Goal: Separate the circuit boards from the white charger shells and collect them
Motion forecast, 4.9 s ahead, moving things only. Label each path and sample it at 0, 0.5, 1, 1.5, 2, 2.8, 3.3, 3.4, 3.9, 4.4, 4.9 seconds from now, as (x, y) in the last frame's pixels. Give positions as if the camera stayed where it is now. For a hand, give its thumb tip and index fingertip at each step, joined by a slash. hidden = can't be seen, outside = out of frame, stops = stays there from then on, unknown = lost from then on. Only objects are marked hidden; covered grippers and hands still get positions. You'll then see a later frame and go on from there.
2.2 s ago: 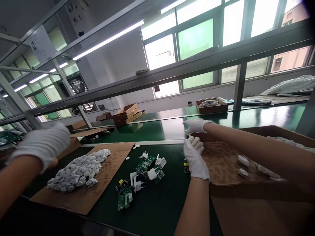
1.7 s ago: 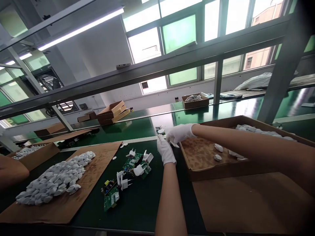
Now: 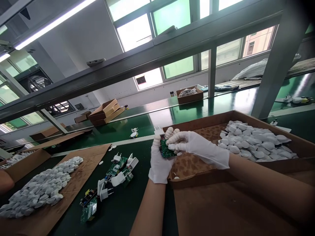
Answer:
green circuit board with white plug: (166, 147) (166, 148) (172, 148) (175, 150) (177, 148) (179, 144) stops
left hand: (158, 134)/(171, 128) (162, 135)/(169, 129) (166, 138)/(169, 131) (167, 134)/(178, 134) (165, 134)/(175, 132) unknown
right hand: (169, 149)/(168, 146) (168, 152)/(174, 145) (171, 152)/(171, 148) (174, 158)/(173, 155) (173, 156)/(177, 152) (176, 139)/(175, 140) (182, 137)/(177, 143) (180, 138)/(176, 141) (176, 141)/(175, 142) (175, 145)/(173, 141) (180, 136)/(184, 153)

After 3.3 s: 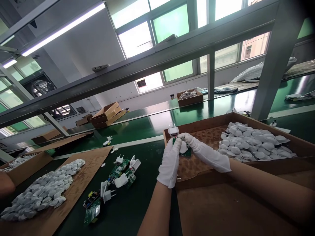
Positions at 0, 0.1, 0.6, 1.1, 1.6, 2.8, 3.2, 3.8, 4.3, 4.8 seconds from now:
green circuit board with white plug: (181, 144) (181, 145) (181, 143) (180, 143) (181, 145) (175, 143) (179, 142) (178, 143) (181, 145) (176, 140)
left hand: (179, 138)/(181, 135) (179, 138)/(179, 135) (185, 141)/(184, 135) (174, 138)/(184, 137) (185, 145)/(184, 136) (180, 139)/(178, 134) (177, 138)/(181, 135) (194, 146)/(184, 131) (174, 136)/(180, 136) (178, 135)/(182, 134)
right hand: (184, 137)/(179, 143) (183, 138)/(178, 142) (179, 142)/(177, 143) (177, 146)/(175, 142) (182, 137)/(186, 153) (177, 159)/(170, 144) (178, 142)/(177, 145) (179, 136)/(181, 144) (183, 133)/(178, 148) (184, 132)/(179, 139)

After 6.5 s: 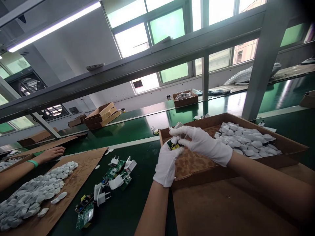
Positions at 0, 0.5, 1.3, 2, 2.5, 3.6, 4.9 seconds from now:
green circuit board with white plug: (174, 142) (174, 144) (166, 138) (178, 141) (178, 147) stops
small white pad: (174, 140) (174, 143) (167, 138) (178, 143) (176, 150) (176, 152) (175, 149)
left hand: (186, 147)/(179, 139) (185, 147)/(180, 139) (176, 140)/(170, 132) (173, 137)/(174, 134) (174, 137)/(176, 145) (175, 138)/(176, 147) (172, 135)/(174, 149)
right hand: (179, 139)/(169, 135) (179, 141)/(170, 137) (173, 143)/(169, 127) (172, 151)/(170, 133) (175, 156)/(171, 140) (175, 158)/(172, 141) (171, 158)/(170, 136)

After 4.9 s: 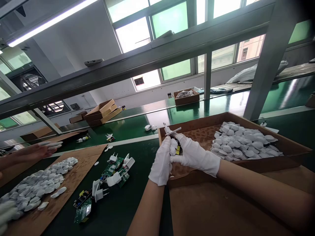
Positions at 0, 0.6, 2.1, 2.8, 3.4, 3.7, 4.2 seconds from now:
green circuit board with white plug: (175, 145) (176, 145) (179, 139) (181, 140) stops
small white pad: (173, 148) (174, 148) (178, 141) (178, 140) (179, 143) stops
left hand: (170, 134)/(172, 148) (173, 140)/(176, 139) (183, 141)/(177, 132) (178, 137)/(176, 132) (176, 138)/(182, 145) (179, 141)/(181, 139) (178, 139)/(182, 148)
right hand: (168, 157)/(168, 135) (168, 156)/(171, 138) (176, 145)/(174, 133) (173, 145)/(176, 133) (172, 153)/(174, 131) stops

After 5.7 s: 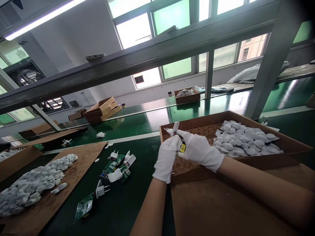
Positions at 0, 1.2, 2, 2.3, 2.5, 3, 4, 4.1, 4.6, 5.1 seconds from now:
green circuit board with white plug: (181, 142) (181, 139) (182, 138) (182, 139) (181, 142) (181, 142) (182, 137) (182, 137) (182, 137) (183, 135)
small white pad: (179, 142) (179, 140) hidden hidden hidden hidden hidden hidden (180, 139) (181, 136)
left hand: (180, 134)/(183, 138) (175, 132)/(180, 134) (184, 138)/(182, 131) (182, 136)/(179, 131) (180, 136)/(179, 133) (182, 138)/(181, 134) (185, 136)/(182, 130) (184, 136)/(181, 130) (178, 132)/(185, 131) (178, 132)/(183, 129)
right hand: (175, 148)/(174, 130) (175, 145)/(175, 129) (178, 142)/(175, 130) (176, 143)/(176, 129) (175, 145)/(175, 129) (176, 145)/(175, 131) (175, 142)/(177, 130) stops

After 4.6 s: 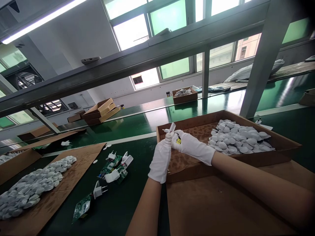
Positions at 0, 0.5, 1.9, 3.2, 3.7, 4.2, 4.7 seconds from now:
left hand: (171, 132)/(179, 132) (171, 132)/(177, 129) (183, 141)/(178, 129) (184, 141)/(177, 129) (184, 142)/(175, 130) (165, 132)/(172, 131) (174, 136)/(172, 131)
right hand: (169, 142)/(172, 136) (168, 143)/(171, 136) (173, 138)/(174, 130) (172, 142)/(173, 131) (172, 142)/(172, 133) (168, 143)/(171, 130) (168, 148)/(170, 129)

